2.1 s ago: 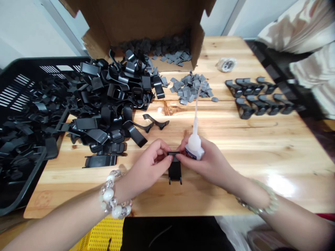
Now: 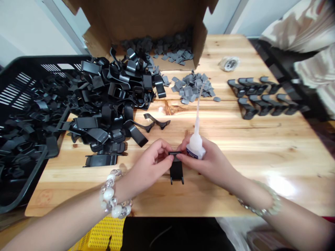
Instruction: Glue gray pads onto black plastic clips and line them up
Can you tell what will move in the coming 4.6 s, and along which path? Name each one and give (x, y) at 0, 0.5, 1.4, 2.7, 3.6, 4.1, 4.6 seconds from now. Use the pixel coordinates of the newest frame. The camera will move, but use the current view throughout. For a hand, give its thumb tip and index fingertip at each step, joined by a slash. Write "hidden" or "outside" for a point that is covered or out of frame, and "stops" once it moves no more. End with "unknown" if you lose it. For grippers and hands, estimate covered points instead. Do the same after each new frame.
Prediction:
white glue bottle with long nozzle: (195, 144) (196, 145) (196, 144) (310, 115) (296, 118) (273, 127) (240, 115)
black plastic clip with gray pad: (176, 167) (177, 167) (176, 167) (273, 112) (261, 136) (257, 131) (257, 132)
left hand: (175, 155)/(172, 154) (175, 155)/(172, 155) (174, 155)/(172, 154) (169, 147)/(170, 150) (170, 147)/(169, 147) (169, 146)/(170, 145) (170, 149)/(170, 147)
right hand: (178, 155)/(183, 152) (177, 155)/(182, 152) (177, 156)/(182, 152) (277, 120)/(282, 115) (267, 124)/(277, 129) (254, 134)/(269, 134) (214, 127)/(221, 124)

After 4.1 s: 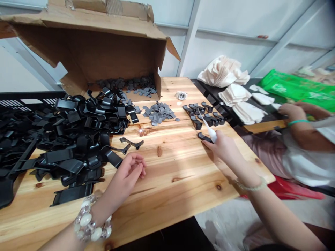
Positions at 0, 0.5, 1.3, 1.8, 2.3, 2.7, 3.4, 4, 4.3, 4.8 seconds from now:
white glue bottle with long nozzle: (213, 135) (188, 130) (160, 146) (155, 119) (175, 123) (163, 147) (164, 152) (162, 152) (160, 153) (159, 156)
black plastic clip: (132, 143) (132, 143) (138, 154) (140, 163) (141, 161) (144, 165) (140, 166) (145, 167) (145, 166) (144, 164)
small gray pad: hidden hidden hidden hidden (163, 132) (151, 162) (150, 169) (144, 162) (144, 168) (143, 167)
left hand: (143, 162)/(144, 161) (144, 165)/(145, 163) (136, 155)/(141, 157) (139, 159)/(143, 162) (140, 162)/(142, 162) (144, 166)/(146, 159) (146, 169)/(145, 163) (148, 171)/(150, 160) (149, 173)/(152, 159) (146, 167)/(150, 159)
right hand: (204, 141)/(212, 140) (175, 141)/(179, 138) (152, 155)/(153, 151) (155, 125)/(156, 123) (165, 131)/(170, 130) (153, 160)/(156, 154) (154, 167)/(156, 159) (149, 164)/(154, 158) (148, 167)/(153, 162) (146, 168)/(152, 164)

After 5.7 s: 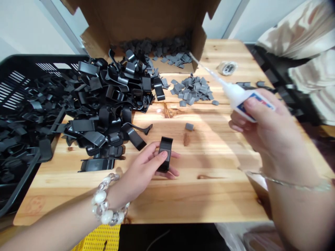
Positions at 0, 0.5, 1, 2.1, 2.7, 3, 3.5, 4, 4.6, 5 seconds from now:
white glue bottle with long nozzle: (249, 103) (253, 115) (247, 119) (248, 119) (257, 118) (250, 120) (259, 106) (199, 134) (192, 144) (203, 139)
black plastic clip: (164, 153) (166, 155) (167, 156) (167, 156) (167, 156) (167, 157) (165, 155) (165, 153) (168, 153) (171, 156)
small gray pad: (164, 153) (165, 155) (166, 156) (167, 156) (167, 156) (167, 156) (165, 155) (165, 155) (168, 155) (178, 143)
left hand: (167, 152)/(171, 151) (169, 153)/(171, 151) (171, 154)/(172, 152) (171, 154)/(172, 151) (171, 154)/(172, 152) (170, 154)/(172, 152) (168, 153)/(170, 153) (166, 153)/(170, 148) (170, 156)/(176, 149) (173, 161)/(180, 154)
right hand: (242, 101)/(247, 105) (241, 113)/(246, 113) (230, 119)/(237, 116) (229, 121)/(236, 117) (238, 118)/(244, 115) (229, 120)/(237, 115) (251, 104)/(254, 102) (198, 131)/(194, 135) (172, 155)/(177, 153) (181, 142)/(186, 143)

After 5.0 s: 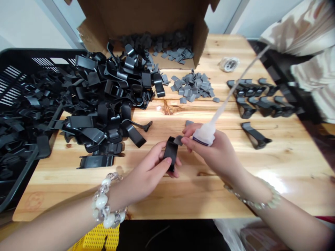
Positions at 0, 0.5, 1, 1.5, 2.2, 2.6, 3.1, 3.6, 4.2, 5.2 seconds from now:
white glue bottle with long nozzle: (204, 135) (196, 140) (196, 140) (196, 142) (196, 142) (194, 141) (192, 146) (191, 147) (197, 138) outside
black plastic clip: (171, 153) (172, 155) (173, 157) (173, 158) (165, 165) (165, 162) (165, 163) (166, 163) (173, 164) (279, 133)
small gray pad: (178, 140) (173, 146) (174, 147) (176, 149) (170, 155) (170, 153) (169, 154) (169, 153) (171, 151) (273, 126)
left hand: (173, 158)/(180, 151) (175, 160)/(180, 154) (175, 160)/(181, 152) (177, 163)/(183, 154) (171, 153)/(171, 160) (170, 150)/(168, 156) (170, 150)/(171, 154) (171, 153)/(171, 156) (166, 144)/(172, 149) (172, 153)/(174, 159)
right hand: (182, 139)/(186, 139) (178, 144)/(182, 146) (176, 147)/(182, 144) (178, 148)/(183, 145) (174, 153)/(181, 151) (173, 155)/(181, 150) (171, 154)/(177, 150) (172, 152)/(178, 150) (175, 150)/(183, 145) (288, 105)/(298, 103)

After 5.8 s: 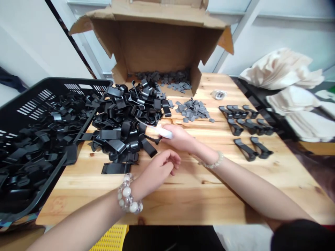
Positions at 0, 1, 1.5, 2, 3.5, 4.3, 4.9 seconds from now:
white glue bottle with long nozzle: (164, 132) (199, 137) (205, 142) (201, 144) (197, 150) (212, 148) (216, 149)
black plastic clip: (152, 139) (174, 158) (172, 156) (171, 158) (177, 160) (174, 157) (174, 157)
small gray pad: hidden (192, 138) (187, 151) (183, 157) (178, 159) stops
left hand: (173, 164)/(179, 162) (177, 155)/(181, 160) (177, 157)/(180, 156) (181, 159)/(180, 161) (183, 159)/(184, 163) (178, 156)/(180, 161) (179, 157)/(181, 161)
right hand: (163, 140)/(163, 137) (193, 140)/(197, 141) (192, 150)/(196, 147) (188, 155)/(191, 152) (183, 158)/(186, 155) (201, 155)/(204, 160) (204, 159)/(207, 162)

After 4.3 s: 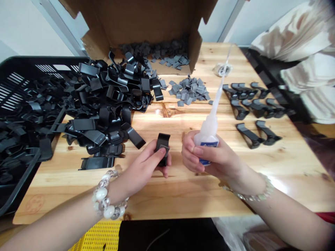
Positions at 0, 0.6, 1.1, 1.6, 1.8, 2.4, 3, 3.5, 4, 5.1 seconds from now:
white glue bottle with long nozzle: (207, 139) (211, 140) (214, 140) (214, 141) (213, 142) (213, 145) (203, 134) (215, 117) (246, 106) (245, 115)
left hand: (167, 148)/(170, 153) (168, 149)/(170, 154) (168, 149)/(169, 154) (168, 149)/(170, 154) (167, 149)/(168, 155) (167, 149)/(168, 155) (166, 148)/(169, 151) (161, 145)/(166, 146) (162, 145)/(168, 145) (168, 150)/(172, 156)
right hand: (191, 149)/(196, 154) (195, 154)/(199, 157) (197, 155)/(198, 157) (197, 157)/(197, 155) (196, 159)/(197, 158) (199, 161)/(198, 162) (186, 140)/(189, 141) (207, 116)/(206, 113) (235, 105)/(240, 101) (231, 114)/(242, 112)

